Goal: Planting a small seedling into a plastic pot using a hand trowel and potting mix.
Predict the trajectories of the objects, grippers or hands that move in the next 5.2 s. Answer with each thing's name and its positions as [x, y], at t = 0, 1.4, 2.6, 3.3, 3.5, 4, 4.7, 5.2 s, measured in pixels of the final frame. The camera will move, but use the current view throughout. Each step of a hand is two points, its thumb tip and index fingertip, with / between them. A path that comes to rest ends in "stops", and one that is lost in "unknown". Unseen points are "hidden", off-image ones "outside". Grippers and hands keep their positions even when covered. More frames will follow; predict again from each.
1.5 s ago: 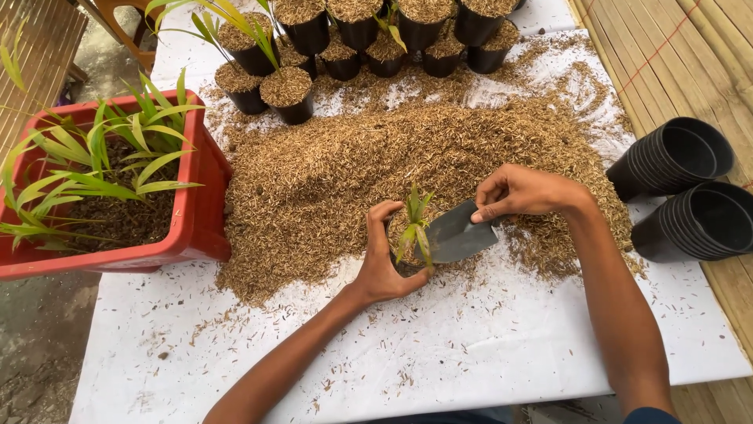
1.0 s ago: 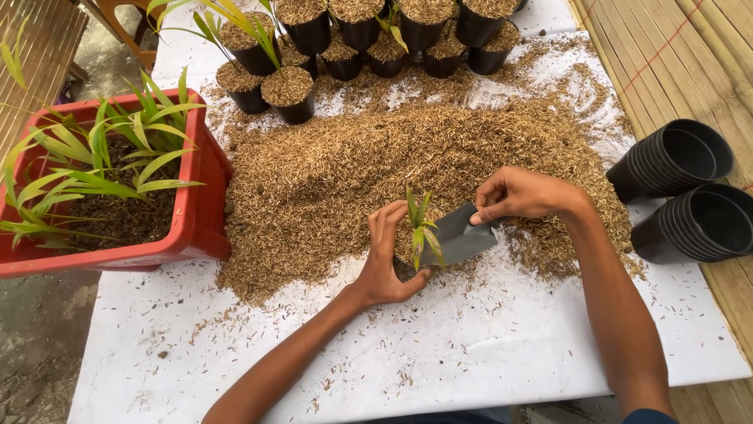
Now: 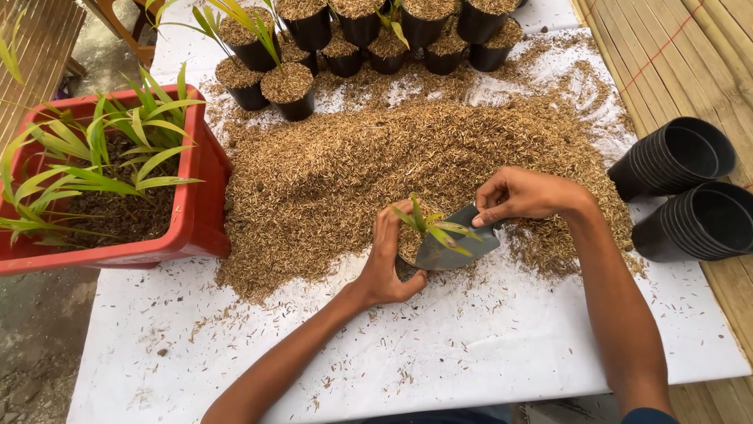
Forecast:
dark hand trowel: [466, 236] [465, 243] [569, 270] [482, 207] [483, 208] [493, 212] [510, 199] [491, 205]
left hand: [425, 273]/[417, 204] [440, 274]/[412, 208] [446, 271]/[419, 209] [442, 272]/[414, 204] [438, 273]/[413, 204] [440, 274]/[413, 209] [451, 275]/[414, 204] [450, 278]/[412, 203]
right hand: [477, 226]/[482, 226] [479, 232]/[483, 232] [599, 293]/[573, 271] [506, 230]/[496, 212] [507, 234]/[495, 214] [518, 239]/[499, 209] [534, 232]/[516, 196] [518, 235]/[495, 207]

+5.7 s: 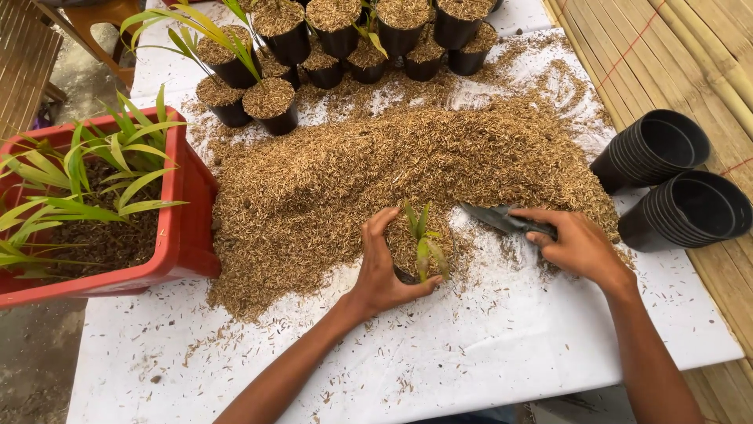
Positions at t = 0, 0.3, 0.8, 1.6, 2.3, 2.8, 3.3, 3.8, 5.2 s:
dark hand trowel: [508, 220] [511, 216] [498, 221] [492, 224] [480, 224] [476, 219] [487, 228] [510, 221] [479, 260]
left hand: [441, 282]/[396, 210] [440, 280]/[398, 216] [439, 280]/[403, 215] [428, 279]/[405, 214] [441, 278]/[398, 214] [439, 286]/[402, 212] [437, 280]/[400, 213] [425, 278]/[404, 217] [433, 283]/[396, 216]
right hand: [534, 244]/[512, 212] [535, 236]/[516, 204] [529, 250]/[504, 216] [522, 254]/[500, 220] [501, 257]/[484, 221] [503, 251]/[487, 230] [508, 253]/[487, 231] [530, 239]/[518, 213] [516, 264]/[483, 252]

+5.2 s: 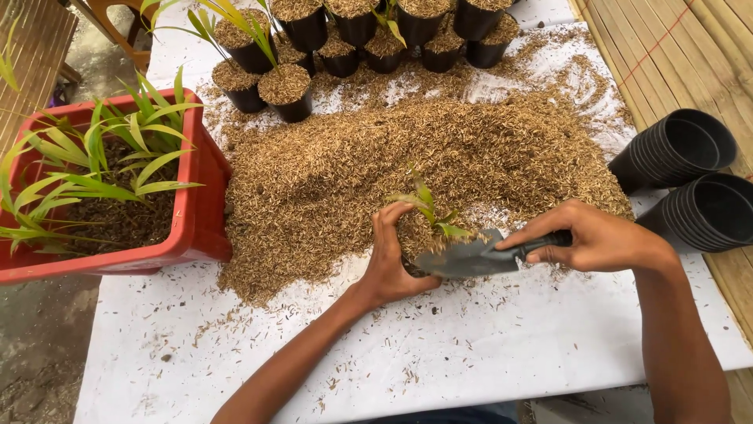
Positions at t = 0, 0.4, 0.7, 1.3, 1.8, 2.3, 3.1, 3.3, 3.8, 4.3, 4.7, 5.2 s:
dark hand trowel: [492, 256] [514, 266] [513, 257] [510, 252] [485, 255] [485, 253] [481, 256] stops
right hand: [530, 261]/[496, 248] [547, 280]/[517, 261] [536, 279]/[536, 245] [534, 276]/[516, 244] [521, 260]/[503, 258] [520, 256]/[501, 254] [517, 256]/[499, 255] [517, 258]/[497, 256] stops

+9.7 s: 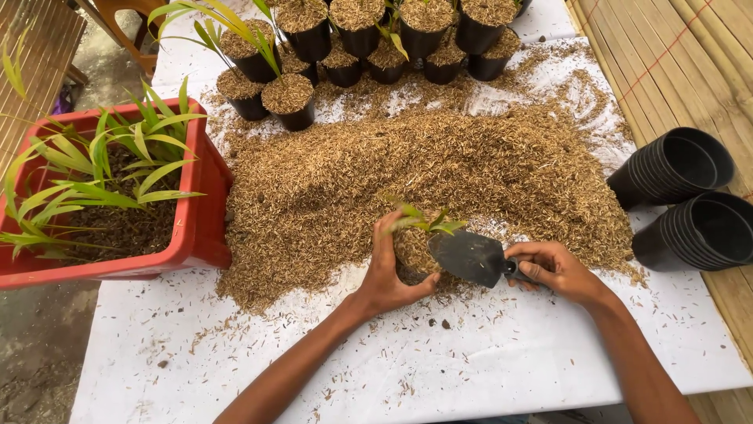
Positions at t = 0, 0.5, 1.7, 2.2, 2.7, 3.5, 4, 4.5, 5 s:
left hand: [437, 280]/[408, 211] [441, 281]/[400, 209] [434, 278]/[409, 208] [442, 277]/[396, 209] [435, 279]/[398, 203] [440, 278]/[393, 205] [436, 280]/[397, 207] [440, 280]/[394, 204] [435, 281]/[400, 200]
right hand: [517, 263]/[499, 261] [518, 259]/[498, 255] [517, 253]/[495, 253] [513, 254]/[492, 249] stops

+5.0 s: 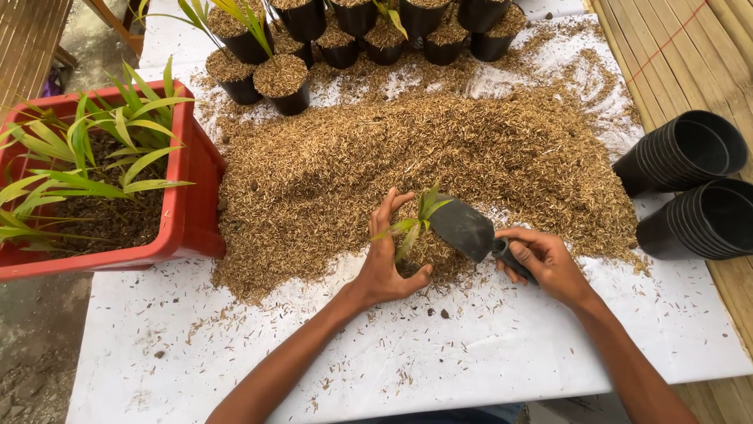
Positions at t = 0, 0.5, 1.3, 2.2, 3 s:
small black pot with seedling: [421, 239] [419, 239] [420, 241] [421, 241] [409, 221]
dark hand trowel: [480, 237] [480, 238] [482, 237] [482, 238] [492, 223]
left hand: [434, 272]/[397, 189] [438, 270]/[400, 200] [435, 271]/[408, 202] [432, 275]/[399, 196] [430, 254]/[387, 180]
right hand: [513, 244]/[492, 236] [513, 244]/[490, 240] [517, 240]/[494, 236] [518, 243]/[493, 239] [519, 235]/[508, 227]

